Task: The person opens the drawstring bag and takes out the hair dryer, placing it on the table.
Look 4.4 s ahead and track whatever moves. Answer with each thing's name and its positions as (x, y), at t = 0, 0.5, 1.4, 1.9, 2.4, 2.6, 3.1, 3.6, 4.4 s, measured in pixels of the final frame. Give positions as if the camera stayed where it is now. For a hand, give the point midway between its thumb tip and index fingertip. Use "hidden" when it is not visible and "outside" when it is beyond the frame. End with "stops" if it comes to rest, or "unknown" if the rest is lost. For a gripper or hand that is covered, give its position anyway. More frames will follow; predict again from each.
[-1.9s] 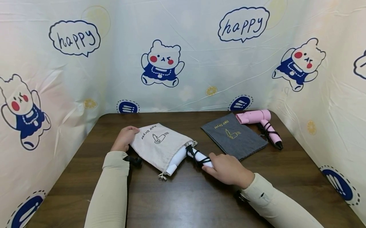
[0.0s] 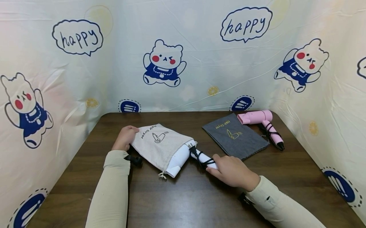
white hair dryer: (194, 153) (199, 150) (210, 144) (210, 138) (207, 132) (205, 130) (203, 127) (202, 122) (197, 117)
left hand: (132, 130) (130, 129) (132, 132) (132, 134) (132, 135) (135, 135) (143, 143) stops
right hand: (206, 168) (212, 167) (220, 162) (218, 157) (214, 150) (212, 148) (208, 144) (204, 139) (202, 132)

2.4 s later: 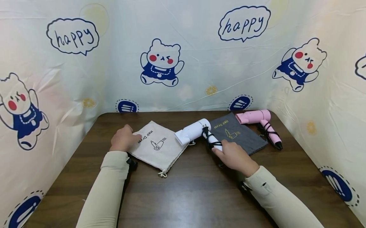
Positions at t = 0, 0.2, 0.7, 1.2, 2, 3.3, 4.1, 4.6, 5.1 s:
beige drawstring bag: (158, 146) (158, 146) (158, 146) (158, 146) (158, 146) (156, 146) (161, 149) (169, 150) (174, 152)
white hair dryer: (205, 132) (204, 130) (201, 127) (200, 122) (196, 117) stops
left hand: (130, 135) (133, 136) (141, 143) (141, 144) (141, 143) (145, 147) (152, 147) (159, 149) (164, 149)
right hand: (212, 150) (211, 149) (206, 144) (202, 139) (200, 132) (161, 150) (167, 158) (173, 162) (178, 164)

